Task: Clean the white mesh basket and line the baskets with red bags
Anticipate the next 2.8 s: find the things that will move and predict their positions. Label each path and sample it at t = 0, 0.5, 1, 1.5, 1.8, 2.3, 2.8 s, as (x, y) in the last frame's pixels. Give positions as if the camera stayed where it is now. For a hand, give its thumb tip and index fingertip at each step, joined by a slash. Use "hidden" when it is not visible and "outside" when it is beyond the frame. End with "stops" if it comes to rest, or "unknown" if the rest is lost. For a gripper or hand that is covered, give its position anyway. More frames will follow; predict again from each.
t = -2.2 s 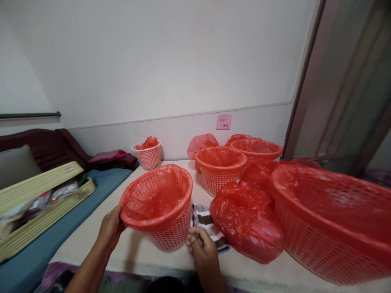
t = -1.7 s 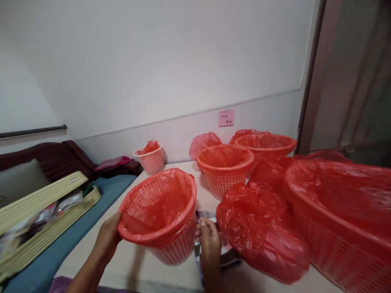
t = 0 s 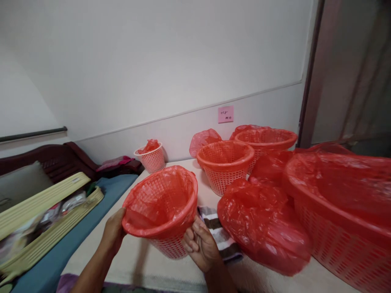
small pink mesh basket lined with a red bag: (165, 211) (165, 211) (161, 207) (156, 213) (154, 214) (141, 217) (143, 213)
right hand: (194, 223)/(192, 222) (197, 220)/(196, 219) (194, 220)/(195, 221) (194, 223)/(194, 225) (194, 222)/(194, 224) (179, 235)/(179, 232) (182, 239)/(181, 241)

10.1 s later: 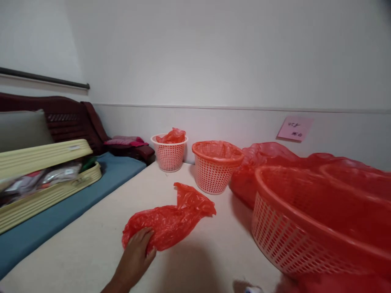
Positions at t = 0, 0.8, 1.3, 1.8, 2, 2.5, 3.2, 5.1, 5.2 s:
white mesh basket: (170, 154) (170, 154) (170, 154) (170, 154) (170, 154) (170, 154) (170, 154) outside outside
small filled red trash bag: (172, 136) (172, 136) (172, 136) (172, 136) (172, 136) (172, 136) (172, 136) (150, 250) (142, 270)
left hand: (151, 245)/(152, 232) (148, 231)/(151, 231) (146, 214)/(148, 215) (147, 215)/(149, 216) (149, 217)/(150, 217) unknown

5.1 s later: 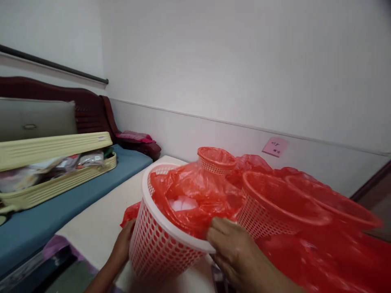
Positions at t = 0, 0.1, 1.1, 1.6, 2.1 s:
white mesh basket: (171, 236) (175, 246) (181, 291) stops
small filled red trash bag: (194, 199) (192, 207) (164, 255) (169, 254) (178, 239)
left hand: (136, 225)/(138, 221) (132, 226)/(134, 222) (130, 235)/(136, 215) (136, 233)/(151, 217) (137, 242)/(165, 221)
right hand: (210, 242)/(213, 254) (213, 257)/(216, 269) (178, 273)/(172, 259) outside/(180, 255) (207, 234)/(201, 234)

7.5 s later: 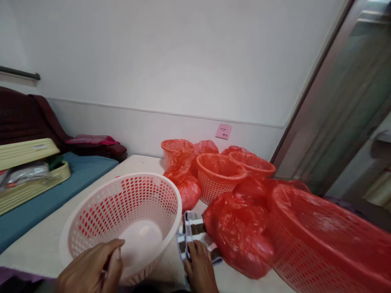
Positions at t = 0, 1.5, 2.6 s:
white mesh basket: (125, 228) (133, 228) (133, 228)
striped cleaning cloth: (195, 235) (195, 235) (197, 253)
left hand: (119, 255)/(122, 245) (122, 245)/(126, 241) (122, 246)/(128, 244)

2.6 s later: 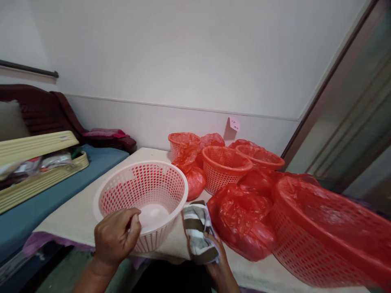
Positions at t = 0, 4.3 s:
white mesh basket: (144, 203) (196, 246)
striped cleaning cloth: (199, 232) (137, 219)
left hand: (135, 216)/(139, 215) (147, 268)/(142, 227)
right hand: (204, 230)/(198, 229) (144, 223)/(133, 206)

